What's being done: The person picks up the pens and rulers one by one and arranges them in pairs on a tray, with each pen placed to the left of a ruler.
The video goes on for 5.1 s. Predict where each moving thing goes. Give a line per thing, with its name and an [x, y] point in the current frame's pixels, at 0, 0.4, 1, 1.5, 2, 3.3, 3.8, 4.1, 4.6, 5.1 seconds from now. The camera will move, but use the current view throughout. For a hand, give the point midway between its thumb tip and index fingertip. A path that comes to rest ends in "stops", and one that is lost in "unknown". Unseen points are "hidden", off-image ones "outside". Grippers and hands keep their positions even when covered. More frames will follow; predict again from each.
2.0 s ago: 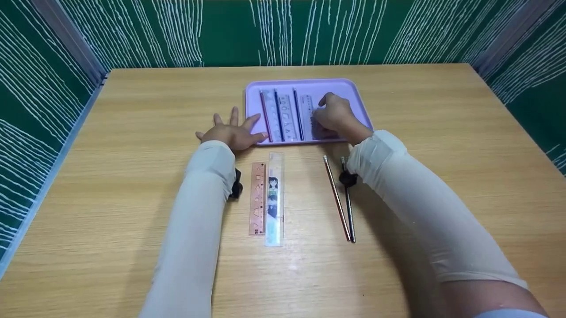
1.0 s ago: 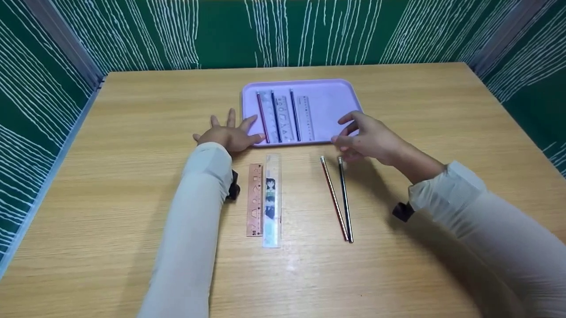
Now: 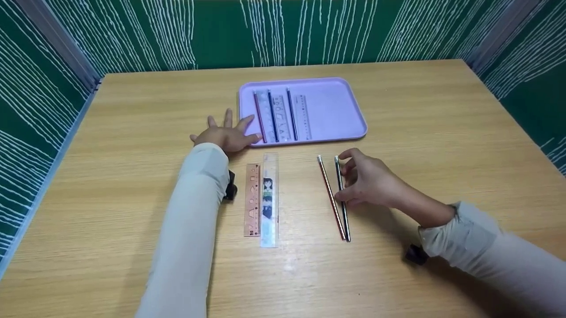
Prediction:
dark green striped pencil: [342, 198] [343, 200] [348, 192] [344, 183] [339, 156] [322, 119] [320, 116] [316, 114] [311, 114] [308, 114]
right hand: [348, 177] [351, 182] [352, 176] [347, 168] [345, 142] [333, 107] [332, 105] [327, 105] [322, 104] [320, 104]

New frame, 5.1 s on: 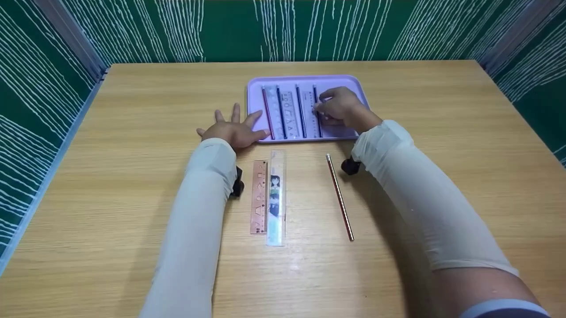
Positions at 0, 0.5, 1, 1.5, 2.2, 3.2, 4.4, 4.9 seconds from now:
clear ruler with cartoon girl: [277, 197] [277, 197] [277, 197] [277, 197] [276, 197] [278, 199] [298, 184] [311, 164]
right hand: [329, 101] [338, 97] [318, 120] [297, 152] [291, 165] [296, 166] [311, 155] [324, 146]

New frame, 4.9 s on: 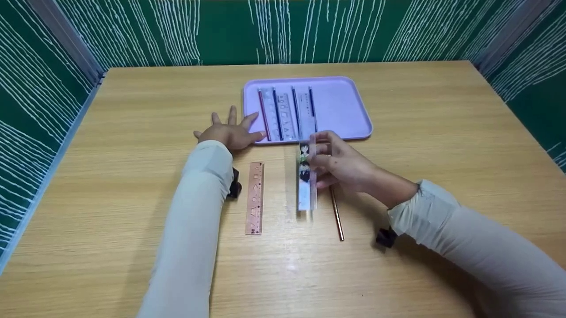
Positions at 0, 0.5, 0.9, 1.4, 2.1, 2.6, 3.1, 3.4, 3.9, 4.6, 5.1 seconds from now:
clear ruler with cartoon girl: [307, 165] [323, 139] [330, 122] [329, 113] [324, 111] stops
right hand: [320, 147] [339, 123] [347, 108] [346, 101] [339, 103] [336, 102] [338, 104] [340, 105] [344, 106] [342, 142] [340, 160]

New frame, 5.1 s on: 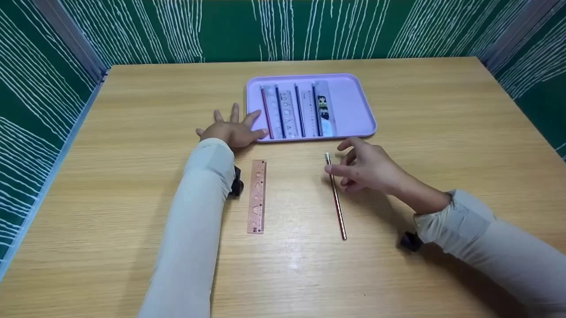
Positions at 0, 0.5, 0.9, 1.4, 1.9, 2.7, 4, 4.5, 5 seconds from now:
red striped pencil: [335, 196] [335, 196] [337, 196] [339, 197] [339, 196] [343, 168] [336, 141] [340, 125] [341, 112]
right hand: [343, 158] [342, 175] [345, 185] [346, 188] [345, 187] [349, 164] [345, 135] [351, 119] [353, 107]

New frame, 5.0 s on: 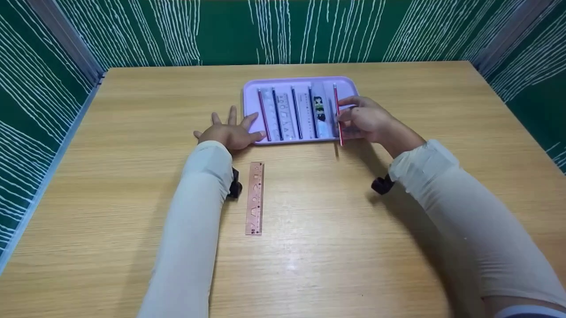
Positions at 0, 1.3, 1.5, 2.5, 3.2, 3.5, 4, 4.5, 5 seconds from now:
pink translucent ruler: [255, 198] [255, 198] [255, 198] [255, 198] [255, 198] [255, 198] [254, 199] [260, 195] [278, 192]
right hand: [349, 110] [347, 108] [347, 109] [328, 114] [281, 158] [270, 166] [271, 180] [276, 172] [287, 165]

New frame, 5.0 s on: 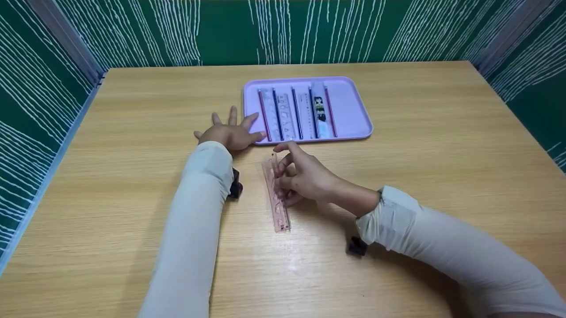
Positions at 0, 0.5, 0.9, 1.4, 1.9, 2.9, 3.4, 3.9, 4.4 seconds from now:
pink translucent ruler: [279, 193] [294, 185] [320, 169] [343, 135] [350, 111] [344, 109] [342, 114] stops
right hand: [287, 165] [300, 161] [323, 146] [350, 116] [362, 95] [358, 93] [357, 99] [354, 102] [351, 100]

